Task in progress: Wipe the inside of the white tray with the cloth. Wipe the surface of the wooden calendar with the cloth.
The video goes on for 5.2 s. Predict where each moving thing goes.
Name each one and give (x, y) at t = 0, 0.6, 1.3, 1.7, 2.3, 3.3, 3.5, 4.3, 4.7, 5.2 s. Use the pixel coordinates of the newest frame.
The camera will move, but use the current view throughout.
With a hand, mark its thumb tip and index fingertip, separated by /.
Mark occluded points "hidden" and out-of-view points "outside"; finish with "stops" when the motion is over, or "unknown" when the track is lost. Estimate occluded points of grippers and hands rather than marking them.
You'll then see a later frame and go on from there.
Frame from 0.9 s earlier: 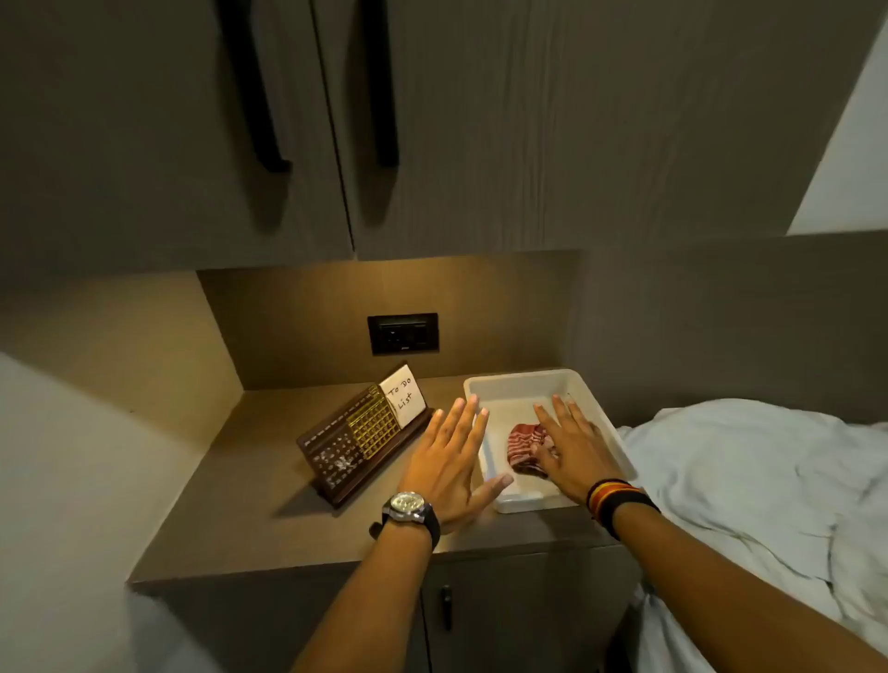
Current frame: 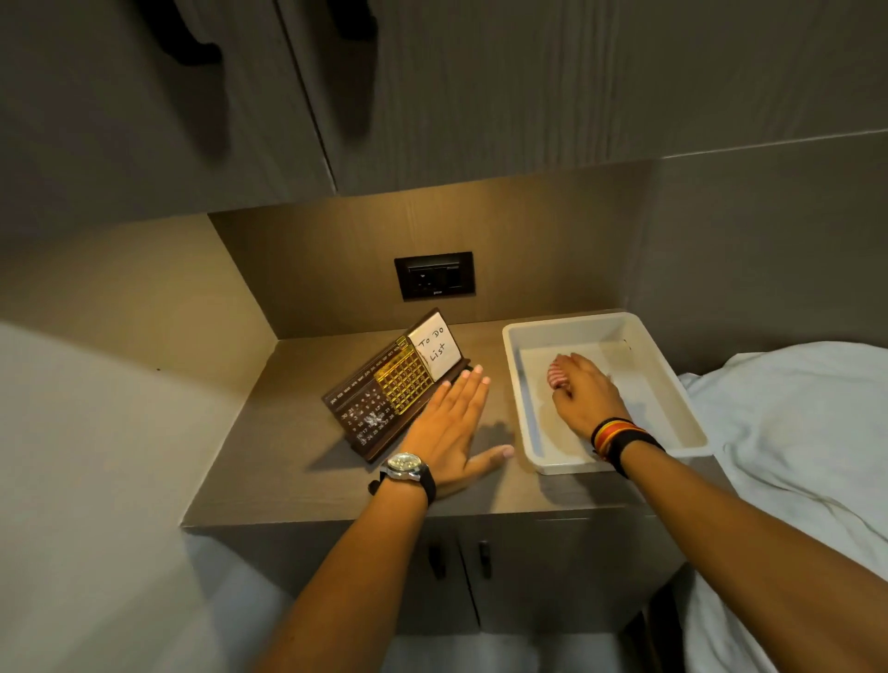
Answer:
red and white striped cloth: (559, 376) (382, 393) (362, 416) (369, 410) (393, 406) (412, 348) (402, 367) (444, 358) (436, 378) (414, 412)
wooden desk calendar with to-do note: (398, 384) (391, 379) (403, 375) (403, 372) (405, 370) (403, 376) (404, 374) (408, 375) (406, 375) (410, 368)
left hand: (506, 443)/(481, 375) (340, 444)/(365, 339) (370, 437)/(381, 342) (378, 436)/(381, 340) (380, 439)/(382, 338) (393, 436)/(389, 340) stops
right hand: (558, 381)/(559, 353) (377, 410)/(406, 372) (359, 438)/(380, 395) (369, 430)/(378, 385) (395, 421)/(396, 382) (415, 362)/(409, 331) (404, 381)/(396, 348) (436, 368)/(443, 343) (427, 393)/(431, 361) (403, 433)/(403, 395)

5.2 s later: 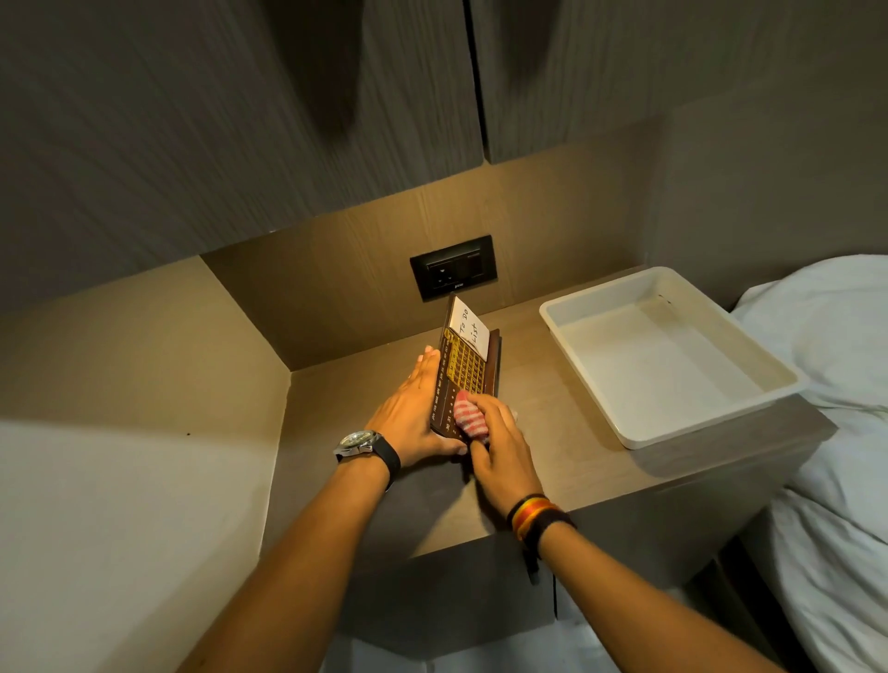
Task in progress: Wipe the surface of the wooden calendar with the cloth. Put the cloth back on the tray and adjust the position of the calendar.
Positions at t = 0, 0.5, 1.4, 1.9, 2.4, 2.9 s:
red and white striped cloth: (470, 416) (575, 320) (648, 352) stops
wooden desk calendar with to-do note: (466, 370) (472, 387) (483, 374) (475, 376) (451, 377) (445, 391)
left hand: (470, 447)/(434, 345) (490, 431)/(453, 322) (589, 401)/(525, 370) (490, 422)/(435, 434) (387, 395)/(380, 394) (386, 396)/(367, 389)
right hand: (475, 441)/(465, 401) (579, 338)/(562, 309) (572, 328)/(565, 298) (486, 319)/(473, 319) (525, 337)/(506, 339) (529, 373)/(520, 352)

